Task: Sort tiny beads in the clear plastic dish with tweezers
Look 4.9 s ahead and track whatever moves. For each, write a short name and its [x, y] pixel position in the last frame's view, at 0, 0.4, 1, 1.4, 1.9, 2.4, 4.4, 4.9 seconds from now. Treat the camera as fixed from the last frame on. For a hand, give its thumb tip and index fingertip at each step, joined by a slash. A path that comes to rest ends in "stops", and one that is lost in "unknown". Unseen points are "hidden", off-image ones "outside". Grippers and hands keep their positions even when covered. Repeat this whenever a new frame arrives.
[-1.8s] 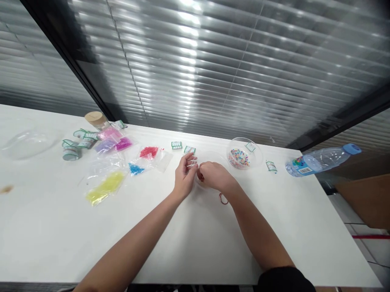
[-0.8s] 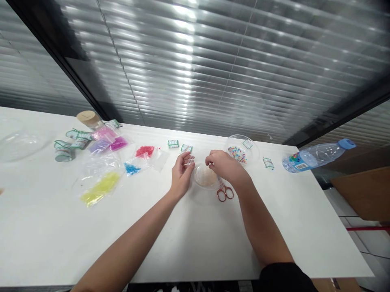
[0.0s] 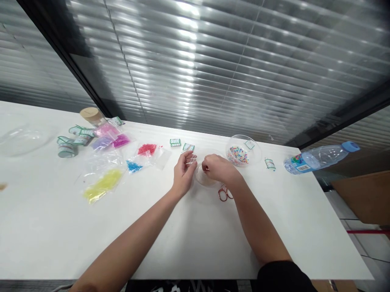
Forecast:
right hand: [209, 169]/[205, 172] [209, 167]/[206, 170] [216, 173]/[210, 176] [214, 174]/[208, 177] [210, 167]/[206, 169] [220, 177]/[215, 176] [212, 169]/[210, 168] [211, 165]/[206, 166]

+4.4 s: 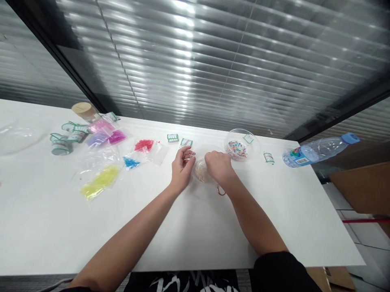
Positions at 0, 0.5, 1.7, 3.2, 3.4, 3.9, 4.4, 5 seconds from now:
right hand: [210, 164]/[208, 163] [209, 160]/[204, 161] [200, 165]/[199, 166] [212, 162]/[210, 164] [214, 162]/[213, 165] [212, 158]/[205, 160] [208, 164]/[203, 166] [206, 165]/[203, 167]

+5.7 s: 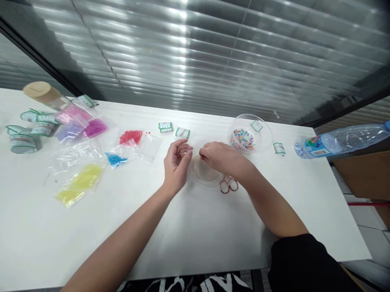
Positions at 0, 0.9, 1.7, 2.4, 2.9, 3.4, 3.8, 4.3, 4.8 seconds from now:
right hand: [206, 156]/[206, 160] [218, 173]/[214, 179] [210, 168]/[204, 173] [203, 162]/[204, 164] [201, 161]/[198, 161] [196, 159]/[198, 163] [201, 154]/[203, 157] [207, 158]/[204, 160] [204, 163]/[203, 170]

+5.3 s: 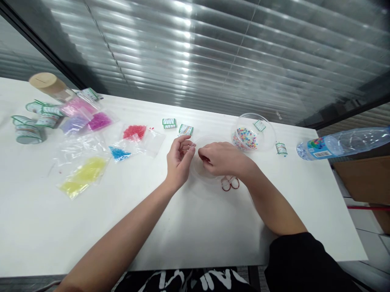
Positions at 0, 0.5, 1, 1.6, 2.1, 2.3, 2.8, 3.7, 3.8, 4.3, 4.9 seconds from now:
clear plastic dish of pale beads: [207, 165] [207, 164] [207, 165] [205, 169] [201, 178] [202, 179] [202, 168] stops
left hand: [195, 148]/[190, 137] [195, 148]/[190, 137] [195, 148]/[190, 138] [190, 157]/[190, 137] [173, 143]/[191, 131] [174, 142]/[193, 130] [177, 139]/[190, 128] [193, 151]/[200, 137] [194, 152]/[200, 138] stops
right hand: [206, 160]/[207, 163] [215, 151]/[217, 156] [209, 160]/[202, 164] [229, 155]/[230, 158] [206, 148]/[195, 137] [218, 159]/[219, 155] [209, 143]/[202, 134] [219, 152]/[213, 160] [217, 156]/[210, 164] [210, 172]/[205, 180] [210, 171]/[207, 178]

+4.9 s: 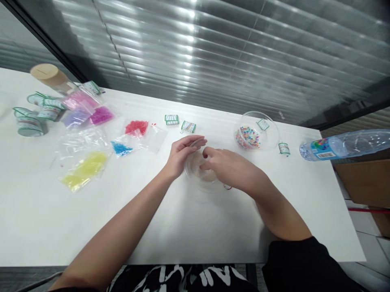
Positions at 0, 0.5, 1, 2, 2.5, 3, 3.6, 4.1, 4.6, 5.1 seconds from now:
right hand: [212, 169]/[209, 175] [200, 170]/[199, 176] [201, 169]/[201, 174] [201, 171]/[203, 179] [211, 161]/[211, 167] [210, 164]/[207, 170] [203, 163]/[205, 170] [202, 165]/[206, 170] [199, 164]/[199, 171] [202, 162]/[202, 166]

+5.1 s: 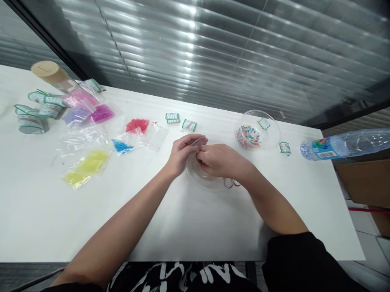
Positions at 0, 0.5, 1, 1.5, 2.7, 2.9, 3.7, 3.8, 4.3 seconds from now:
right hand: [202, 161]/[203, 165] [214, 156]/[214, 163] [201, 161]/[202, 163] [204, 160]/[203, 162] [227, 167]/[223, 178] [224, 160]/[225, 170] [212, 165]/[211, 172] [211, 164]/[211, 170] [212, 175]/[211, 183]

